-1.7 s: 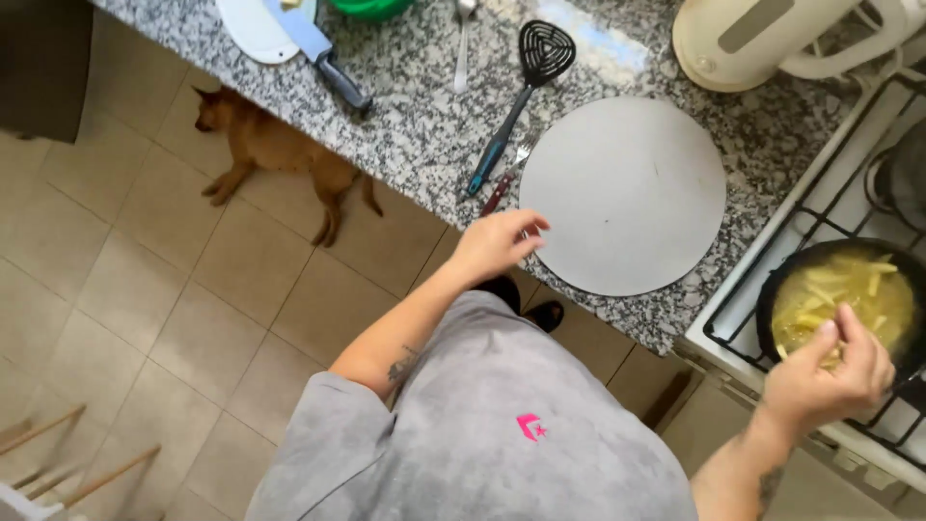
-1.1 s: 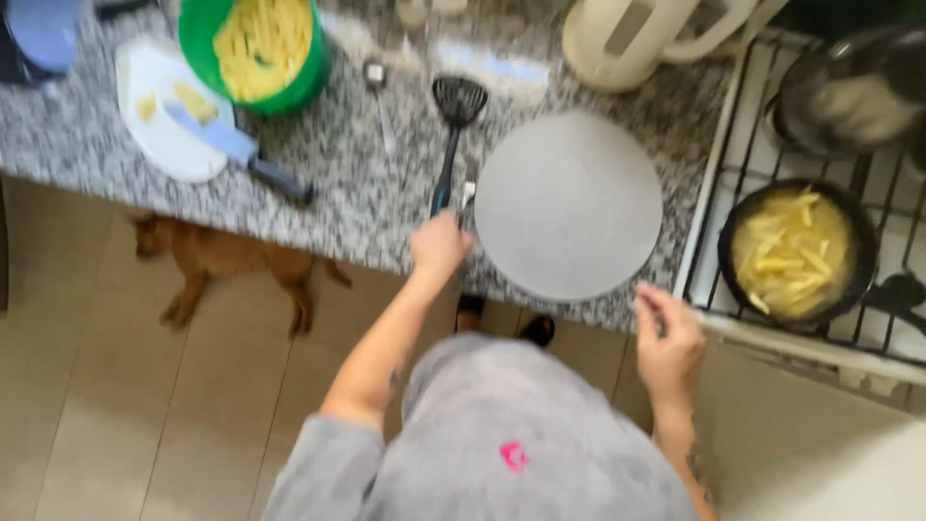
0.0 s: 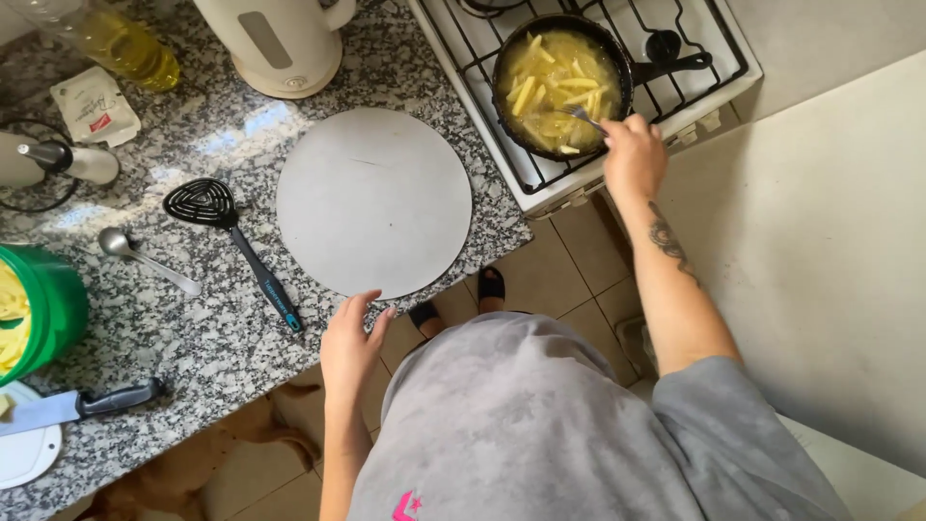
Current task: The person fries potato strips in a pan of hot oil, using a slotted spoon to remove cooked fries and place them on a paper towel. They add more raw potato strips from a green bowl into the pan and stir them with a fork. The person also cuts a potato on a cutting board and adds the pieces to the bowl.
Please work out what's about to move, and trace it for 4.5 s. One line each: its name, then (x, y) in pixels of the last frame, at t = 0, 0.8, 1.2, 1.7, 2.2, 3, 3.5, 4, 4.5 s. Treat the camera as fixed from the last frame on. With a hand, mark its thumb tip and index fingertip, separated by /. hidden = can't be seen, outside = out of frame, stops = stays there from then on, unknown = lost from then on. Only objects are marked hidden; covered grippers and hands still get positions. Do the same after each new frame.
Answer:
fork with red-brown handle: (595, 123) (584, 127) (566, 123) (589, 140) (632, 146) (594, 131) (600, 117) (596, 57) (612, 97)
left hand: (394, 310)/(379, 293) (399, 326)/(386, 310) (406, 327)/(393, 309) (407, 331)/(396, 314) (409, 332)/(398, 314) (414, 332)/(404, 314) (409, 333)/(399, 315) (407, 336)/(397, 320) (402, 341)/(392, 323)
right hand: (608, 135)/(603, 126) (597, 136)/(593, 130) (584, 134)/(577, 127) (609, 148)/(601, 143) (645, 152)/(638, 145) (607, 141)/(600, 137) (614, 121)/(610, 115) (599, 72)/(603, 53) (625, 110)/(619, 98)

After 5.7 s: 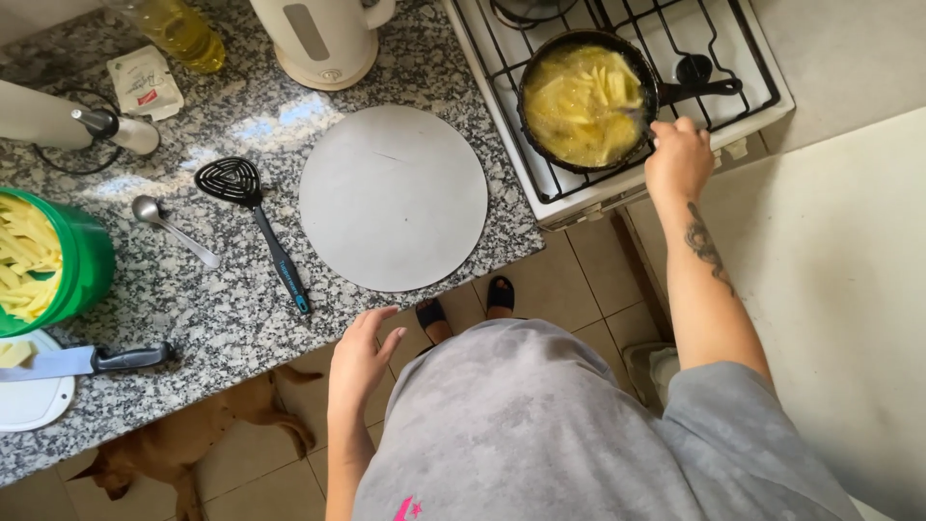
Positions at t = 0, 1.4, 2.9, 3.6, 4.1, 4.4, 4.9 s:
fork with red-brown handle: (650, 126) (660, 124) (470, 122) (446, 144) (446, 144) hidden hidden
large black-handled kitchen knife: (87, 360) (87, 360) (87, 360) (87, 360) (87, 360) (87, 360) (37, 374)
left hand: (404, 330)/(396, 311) (412, 325)/(406, 307) (374, 336)/(364, 318) (341, 370)/(323, 364) (236, 442)/(226, 434) (42, 437)/(36, 429) outside
right hand: (662, 139)/(657, 130) (681, 136)/(668, 113) (485, 140)/(476, 122) (363, 255)/(343, 244) (204, 350)/(175, 351) (114, 381)/(90, 352) (59, 382)/(52, 363)

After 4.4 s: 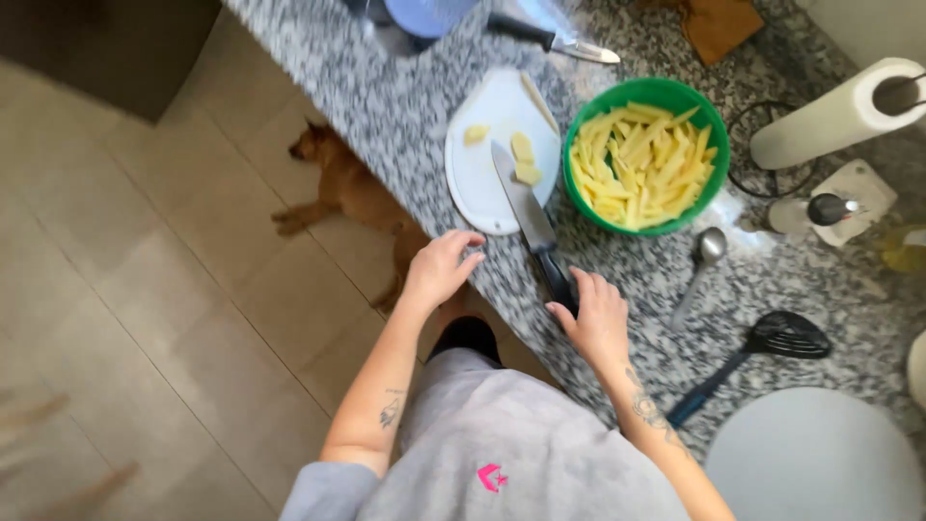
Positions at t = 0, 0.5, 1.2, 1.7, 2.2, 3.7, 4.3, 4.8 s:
large black-handled kitchen knife: (537, 232) (528, 218) (573, 283) (574, 228) (555, 203) (521, 154) (519, 161) (569, 168)
left hand: (481, 258)/(481, 244) (511, 166)/(522, 145) (511, 149)/(520, 146) (504, 161)/(526, 134) (520, 143)/(521, 138) (515, 143)/(516, 138) (512, 144)/(512, 139) (508, 162)/(538, 128)
right hand: (554, 304)/(575, 271) (548, 266)/(558, 245) (578, 336)/(601, 315) (566, 278)/(581, 271) (552, 233)/(566, 227) (519, 184)/(532, 184) (515, 192)/(527, 190) (559, 187)/(565, 187)

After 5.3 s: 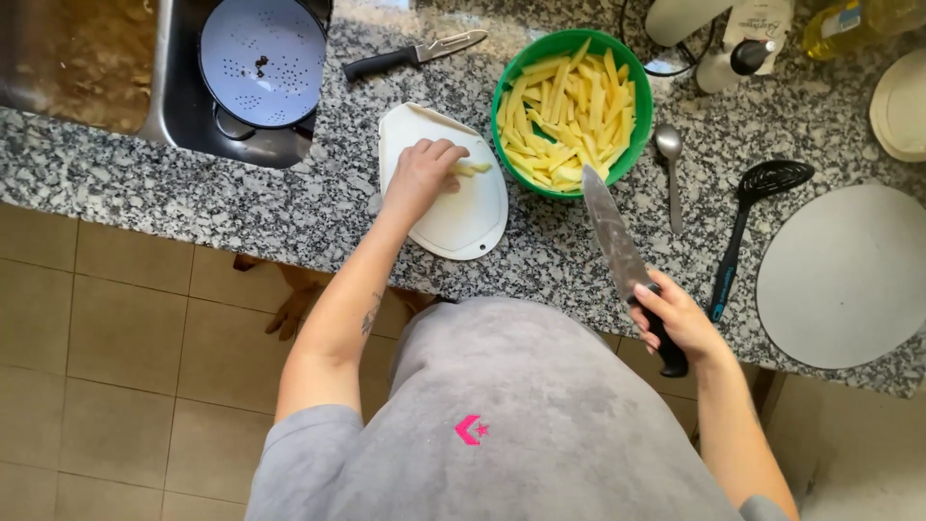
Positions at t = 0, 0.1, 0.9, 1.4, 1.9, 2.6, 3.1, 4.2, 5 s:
large black-handled kitchen knife: (631, 271) (627, 277) (508, 218) (612, 175) (659, 253) (477, 217) (460, 206) (447, 198) (616, 268)
pair of raw potato slices: (469, 168) (467, 172) (457, 182) (539, 141) hidden hidden hidden hidden hidden
small raw potato slice: hidden hidden (403, 184) (403, 184) (407, 184) (426, 175) (425, 170) (427, 174) (481, 149)
left hand: (453, 182)/(460, 159) (447, 183)/(454, 164) (454, 186)/(460, 169) (513, 145)/(522, 111) (405, 190)/(407, 177) (432, 179)/(423, 169) (429, 183)/(421, 172) (424, 183)/(420, 176) (485, 156)/(481, 146)
right hand: (636, 287)/(626, 281) (631, 294)/(622, 293) (518, 233)/(510, 205) (625, 230)/(626, 189) (646, 269)/(641, 232) (493, 244)/(502, 240) (470, 235)/(480, 236) (459, 219)/(465, 214) (626, 279)/(612, 273)

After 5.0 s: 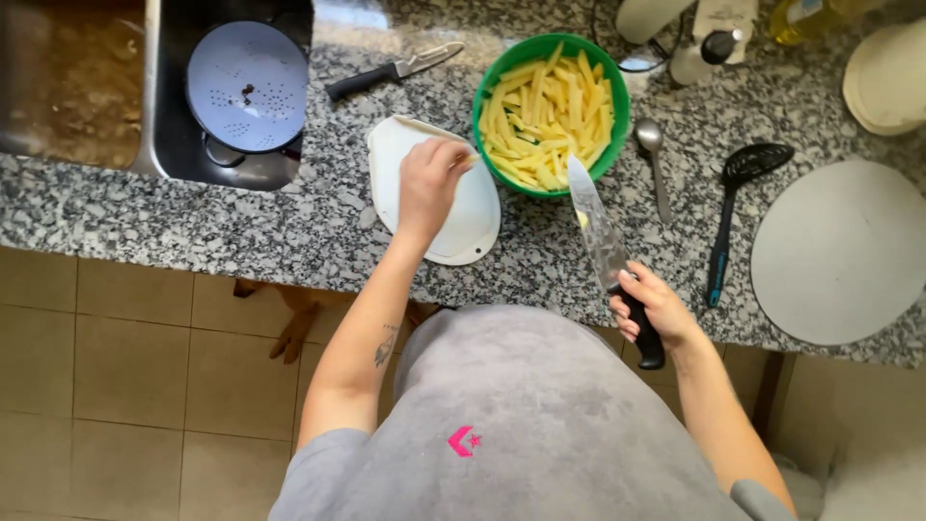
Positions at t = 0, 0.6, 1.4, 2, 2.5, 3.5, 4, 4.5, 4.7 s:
large black-handled kitchen knife: (612, 262) (612, 218) (577, 233) (580, 236) (591, 244) stops
green bowl of raw potato strips: (551, 114) (551, 114) (551, 114) (551, 114) (551, 114) (527, 102) (576, 88) (581, 99) (581, 99)
left hand: (474, 162)/(469, 153) (486, 198)/(489, 186) (400, 253)/(396, 235) (405, 279)/(392, 245) (427, 265)/(412, 247) (478, 103)/(475, 77) (525, 101)/(511, 85) (478, 179)/(467, 170) (490, 205)/(487, 190)
right hand: (623, 272)/(608, 267) (643, 259)/(619, 226) (590, 258)/(587, 232) (566, 267)/(564, 249) (606, 329)/(638, 291) (603, 327)/(635, 291) stops

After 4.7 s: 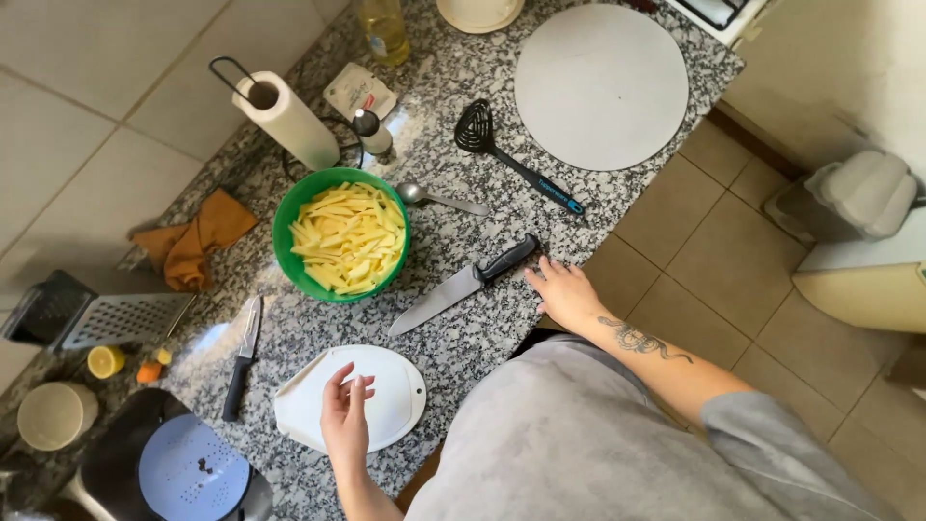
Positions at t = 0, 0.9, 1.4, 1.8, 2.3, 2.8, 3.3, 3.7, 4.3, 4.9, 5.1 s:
left hand: (354, 379)/(350, 366) outside (528, 435)/(505, 419) (554, 355)/(538, 334) (773, 196)/(773, 176) (842, 7)/outside outside outside outside outside outside
right hand: (537, 312)/(524, 273) (416, 433)/(393, 441) (522, 352)/(504, 351) (653, 271)/(641, 261) outside outside outside outside outside outside outside

